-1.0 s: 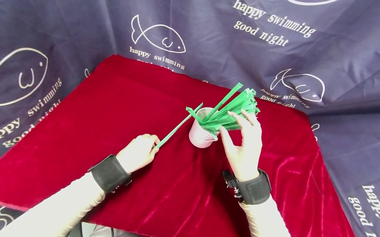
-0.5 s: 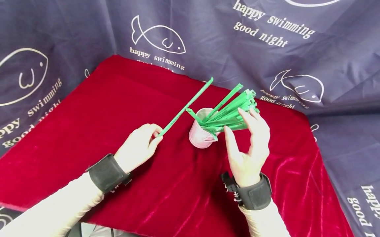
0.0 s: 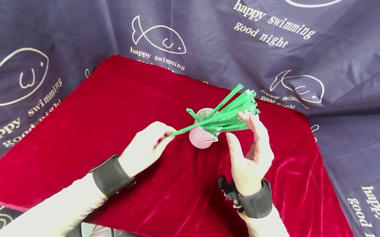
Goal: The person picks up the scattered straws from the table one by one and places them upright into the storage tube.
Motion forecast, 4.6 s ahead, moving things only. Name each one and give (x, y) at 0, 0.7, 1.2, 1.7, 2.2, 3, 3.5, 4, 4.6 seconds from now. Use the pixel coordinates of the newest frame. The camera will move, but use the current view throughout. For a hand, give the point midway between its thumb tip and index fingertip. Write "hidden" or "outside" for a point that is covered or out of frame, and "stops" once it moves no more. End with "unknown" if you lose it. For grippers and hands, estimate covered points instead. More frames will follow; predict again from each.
green paper-wrapped straw: (206, 123) (223, 138) (236, 137) (249, 134) (228, 126) (231, 125) hidden hidden hidden
green paper-wrapped straw: (202, 124) (202, 124) (202, 124) (202, 124) (202, 124) (206, 126) (181, 110) (176, 107) (217, 119)
left hand: (171, 137) (183, 142) (182, 137) (185, 124) (191, 116) (189, 118) (165, 106) (161, 109) (181, 116)
right hand: (238, 123) (247, 135) (268, 142) (280, 147) (247, 127) (221, 127) (219, 125) (230, 125) (260, 124)

